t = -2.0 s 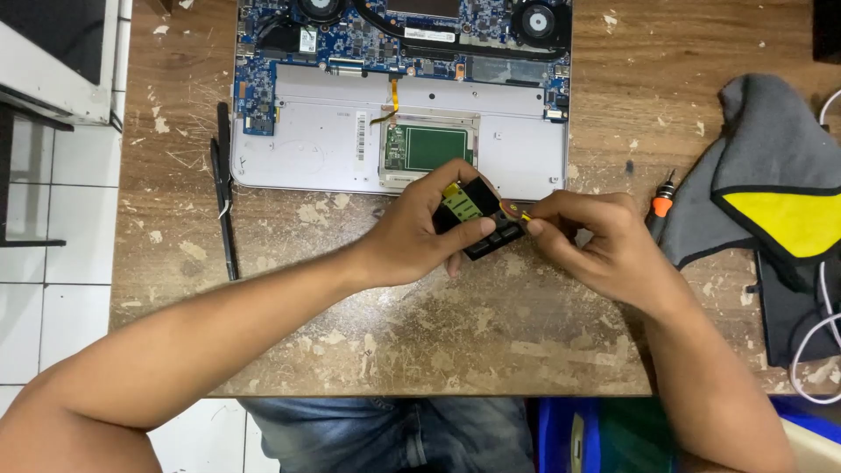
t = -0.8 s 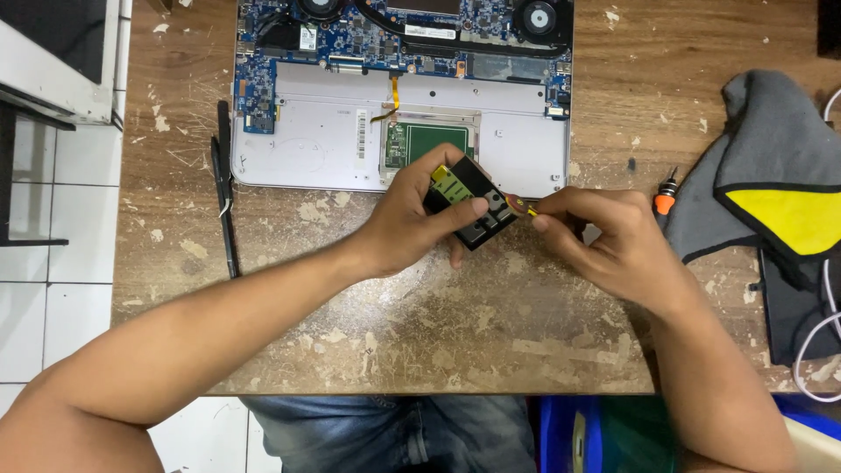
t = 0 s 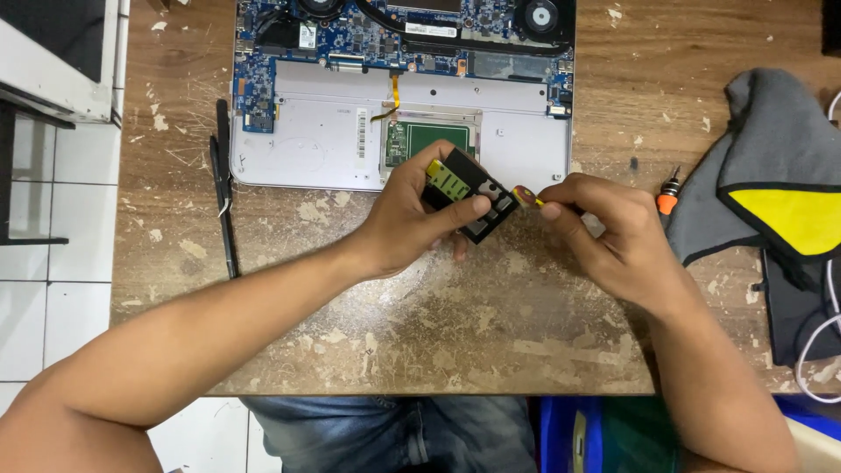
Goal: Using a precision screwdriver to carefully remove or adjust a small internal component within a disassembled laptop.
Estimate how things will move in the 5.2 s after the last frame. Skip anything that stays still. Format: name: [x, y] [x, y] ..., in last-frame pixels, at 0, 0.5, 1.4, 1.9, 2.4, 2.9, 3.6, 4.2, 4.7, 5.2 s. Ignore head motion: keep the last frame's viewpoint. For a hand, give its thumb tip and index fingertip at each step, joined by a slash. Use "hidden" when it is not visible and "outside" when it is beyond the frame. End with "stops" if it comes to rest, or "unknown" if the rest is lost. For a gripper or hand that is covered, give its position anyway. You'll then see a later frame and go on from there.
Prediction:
black component with yellow-green label: [469, 196] [472, 198] [474, 215] [474, 207] [478, 216] [478, 211] [479, 214] [477, 203] stops
small yellow-handled brush: [540, 204] [543, 205] [533, 214] [553, 224] [538, 212] [537, 200] [538, 195] [537, 197] [557, 215] [543, 194]
left hand: [487, 203]/[480, 182] [488, 206]/[484, 185] [484, 216]/[479, 197] [480, 206]/[474, 196] [487, 224]/[481, 206] [492, 215]/[479, 196] [489, 216]/[486, 208] [485, 203]/[481, 199] [485, 206]/[472, 198] [484, 201]/[473, 195]
right hand: [545, 203]/[533, 208] [551, 205]/[533, 213] [538, 212]/[522, 214] [557, 224]/[541, 232] [546, 206]/[531, 213] [540, 205]/[542, 203] [546, 196]/[539, 199] [546, 200]/[536, 204] [560, 214]/[560, 226] [547, 197]/[550, 208]

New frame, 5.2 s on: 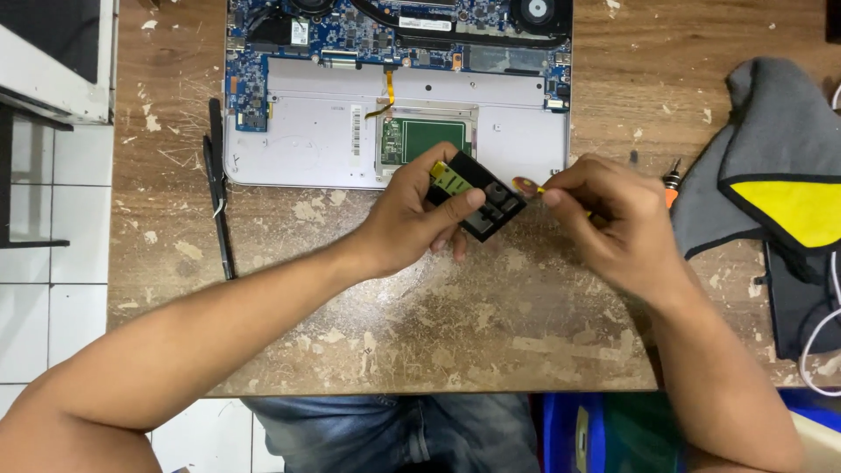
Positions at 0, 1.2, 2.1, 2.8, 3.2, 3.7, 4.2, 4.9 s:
small yellow-handled brush: [541, 189] [550, 212] [555, 212] [536, 192] [537, 201] [537, 185] [537, 180] [528, 192]
right hand: [546, 192]/[549, 203] [549, 211]/[543, 223] [556, 216]/[557, 223] [539, 195]/[545, 199] [539, 206]/[544, 210] [542, 188]/[548, 195] [545, 189]/[538, 192] [550, 195]/[525, 219]

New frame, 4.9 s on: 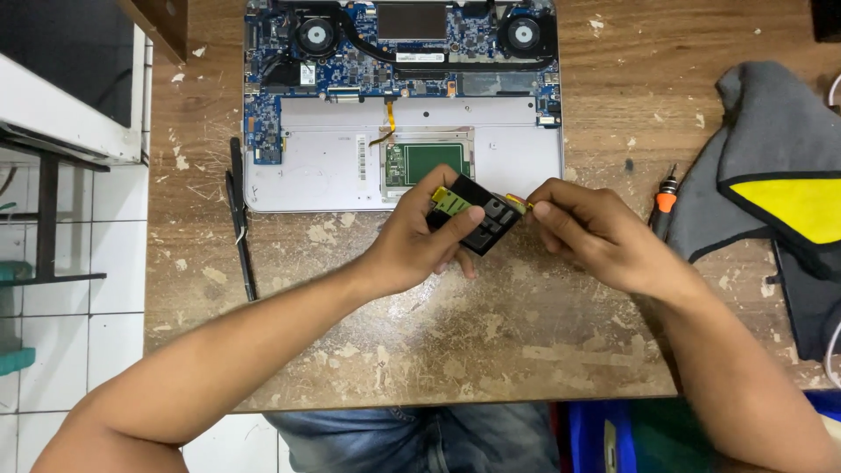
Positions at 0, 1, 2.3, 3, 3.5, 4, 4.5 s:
black component with yellow-green label: [474, 214] [475, 218] [483, 228] [489, 234] [488, 232] [479, 212] [481, 221]
small yellow-handled brush: [524, 205] [526, 210] [533, 220] [539, 226] [541, 223] [583, 185] [528, 209]
left hand: [479, 207]/[480, 207] [476, 216]/[476, 211] [488, 226]/[485, 225] [489, 230]/[488, 227] [486, 229]/[488, 225] [480, 215]/[471, 210] [479, 220]/[479, 217]
right hand: [545, 207]/[524, 231] [523, 220]/[515, 231] [530, 227]/[546, 275] [530, 236]/[561, 281] [537, 231]/[557, 271] [579, 201]/[590, 236] [529, 224]/[527, 237]

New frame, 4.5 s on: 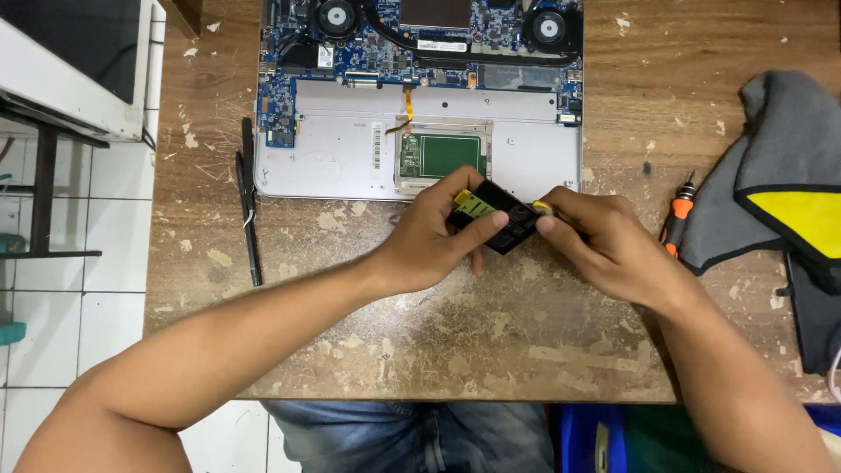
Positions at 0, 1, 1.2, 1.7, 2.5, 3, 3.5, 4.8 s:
small yellow-handled brush: [544, 208] [551, 220] [571, 234] [550, 209] [551, 224] [554, 226] [561, 231] [551, 208]
left hand: [496, 215]/[495, 212] [499, 219]/[499, 215] [488, 210]/[490, 213] [495, 209]/[496, 213] [497, 216]/[501, 217] [496, 221]/[495, 223] [497, 222]/[495, 227] [499, 220]/[476, 215]
right hand: [544, 222]/[541, 236] [543, 231]/[569, 249] [545, 226]/[585, 256] [534, 233]/[545, 233] [537, 230]/[559, 259] [539, 237]/[564, 273] [540, 244]/[577, 278] [563, 207]/[591, 242]

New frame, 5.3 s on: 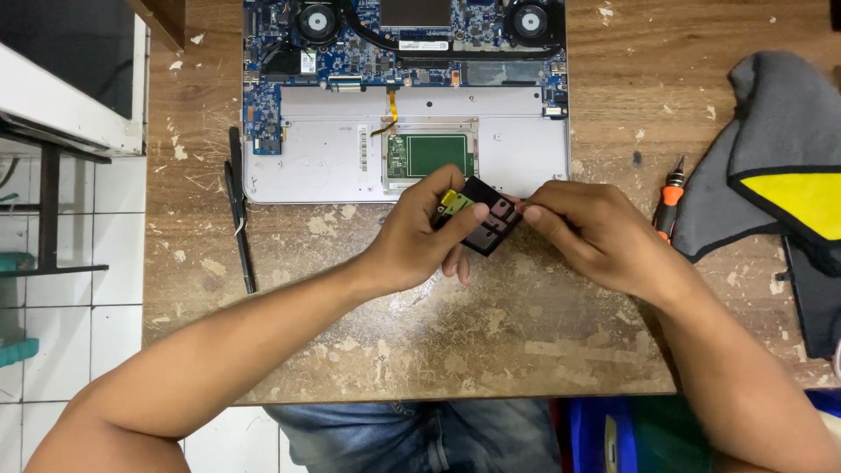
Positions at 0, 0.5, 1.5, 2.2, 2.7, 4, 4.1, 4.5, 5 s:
small yellow-handled brush: [524, 204] [526, 204] [526, 206] [532, 203] [534, 210] [545, 187] [542, 190] [530, 202] [527, 204]
left hand: [478, 205]/[474, 210] [479, 203]/[475, 211] [485, 218]/[483, 221] [478, 201]/[479, 209] [488, 224]/[483, 226] [478, 198]/[468, 200] [479, 199]/[467, 200] [485, 210]/[471, 208] [477, 197]/[476, 207]
right hand: [531, 208]/[526, 232] [530, 208]/[525, 236] [529, 215]/[535, 235] [536, 208]/[551, 237] [532, 223]/[548, 233] [554, 197]/[554, 198] [552, 197]/[553, 204] [538, 211]/[538, 221] [541, 209]/[528, 224]

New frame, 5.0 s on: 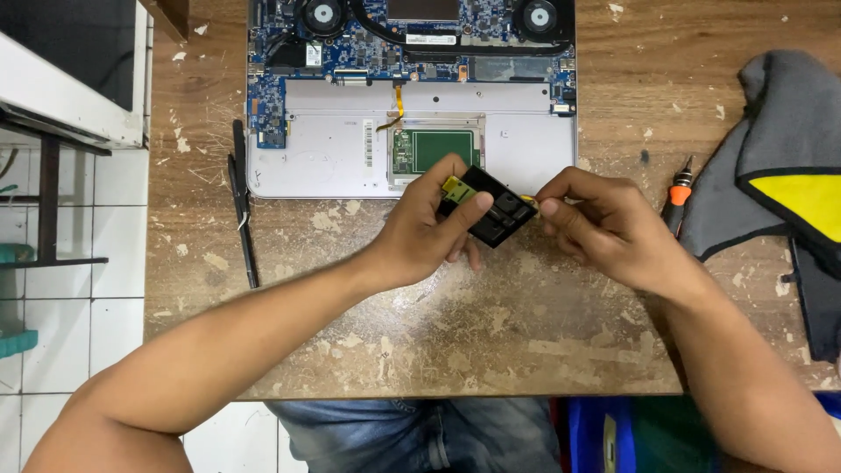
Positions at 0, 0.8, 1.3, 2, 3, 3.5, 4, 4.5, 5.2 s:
black component with yellow-green label: [489, 206] [500, 226] [492, 212] [488, 206] [492, 212] [486, 204] [494, 216] [488, 209] [486, 204]
left hand: [486, 193]/[483, 204] [499, 220]/[492, 223] [492, 197]/[489, 207] [488, 191]/[483, 200] [495, 201]/[492, 208] [485, 188]/[484, 201] [497, 210]/[496, 212] [490, 201]/[490, 204] [491, 199]/[479, 194]
right hand: [549, 207]/[536, 221] [539, 217]/[525, 221] [549, 212]/[542, 215] [539, 204]/[539, 204] [540, 206]/[540, 203] [542, 205]/[545, 208] [539, 208]/[542, 211] [538, 207]/[539, 213] [543, 206]/[548, 208]

